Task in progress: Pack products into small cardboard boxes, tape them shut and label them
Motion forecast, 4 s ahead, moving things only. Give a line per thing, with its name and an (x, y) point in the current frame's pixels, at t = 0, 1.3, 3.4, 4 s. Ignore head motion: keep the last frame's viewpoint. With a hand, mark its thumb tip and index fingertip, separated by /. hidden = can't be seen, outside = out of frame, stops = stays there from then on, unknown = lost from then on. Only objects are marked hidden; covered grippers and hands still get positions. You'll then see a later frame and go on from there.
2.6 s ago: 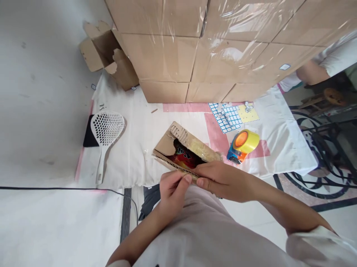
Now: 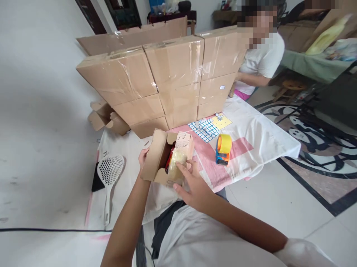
small taped cardboard box with red packet: (169, 158) (173, 166) (170, 161) (170, 161)
orange and blue tape dispenser with yellow roll: (224, 149) hidden (232, 159) (222, 152)
left hand: (152, 146)/(158, 149) (182, 176)/(177, 164) (173, 182)/(172, 181) (174, 189)/(156, 171)

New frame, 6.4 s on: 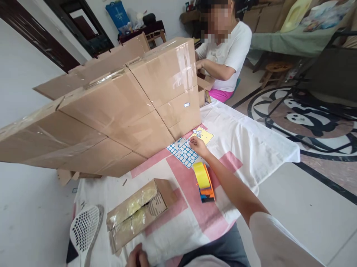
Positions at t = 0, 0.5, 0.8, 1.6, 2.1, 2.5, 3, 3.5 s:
small taped cardboard box with red packet: (141, 213) (141, 213) (141, 213) (141, 213) (141, 213) (141, 213) (148, 206) (141, 212)
small white label sticker: hidden hidden hidden hidden (146, 170) (146, 199) hidden hidden
right hand: (189, 143)/(189, 142) (187, 145)/(189, 145) (188, 144)/(190, 141) (189, 143)/(188, 140) (194, 147)/(193, 143) (181, 174)/(180, 173) (176, 192)/(174, 195) (176, 189)/(168, 189)

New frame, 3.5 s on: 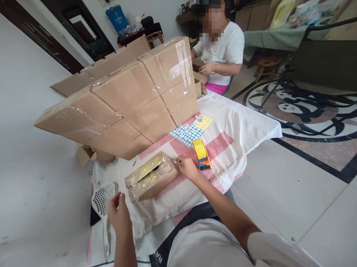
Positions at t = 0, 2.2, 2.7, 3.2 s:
small taped cardboard box with red packet: (152, 177) (254, 127) (223, 106) (195, 101)
right hand: (179, 161)/(173, 161) (241, 151)/(264, 141) (216, 123)/(232, 116) (194, 124)/(197, 118)

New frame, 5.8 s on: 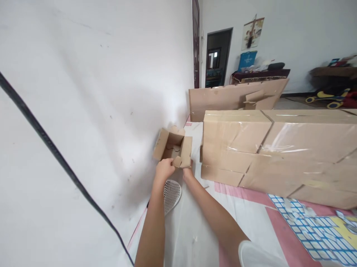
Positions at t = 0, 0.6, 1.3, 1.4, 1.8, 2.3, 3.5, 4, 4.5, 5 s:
small cardboard box with notched flaps: (173, 148) (232, 259) outside outside outside outside outside outside outside outside
left hand: (174, 166)/(174, 166) outside outside outside outside outside unknown
right hand: (177, 160)/(179, 158) outside outside/(255, 263) outside/(254, 261) outside outside outside outside outside outside

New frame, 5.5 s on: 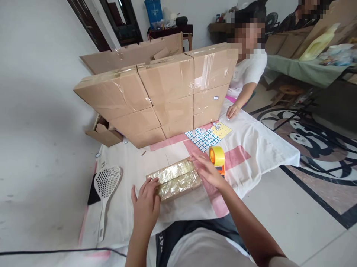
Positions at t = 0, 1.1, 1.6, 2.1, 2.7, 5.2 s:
orange and blue tape dispenser with yellow roll: (217, 159) (224, 180) (228, 169) (268, 208) (221, 162) (221, 162)
strip of clear tape: hidden hidden (225, 206) (221, 216) (205, 195) hidden
left hand: (153, 194)/(160, 184) (222, 192)/(220, 188) (221, 199)/(223, 208) (211, 215)/(215, 219) (201, 208)/(196, 198) unknown
right hand: (196, 167)/(190, 155) (242, 180)/(225, 174) (248, 162)/(238, 170) (294, 192)/(279, 202) (218, 190)/(216, 183) (232, 126)/(231, 129)

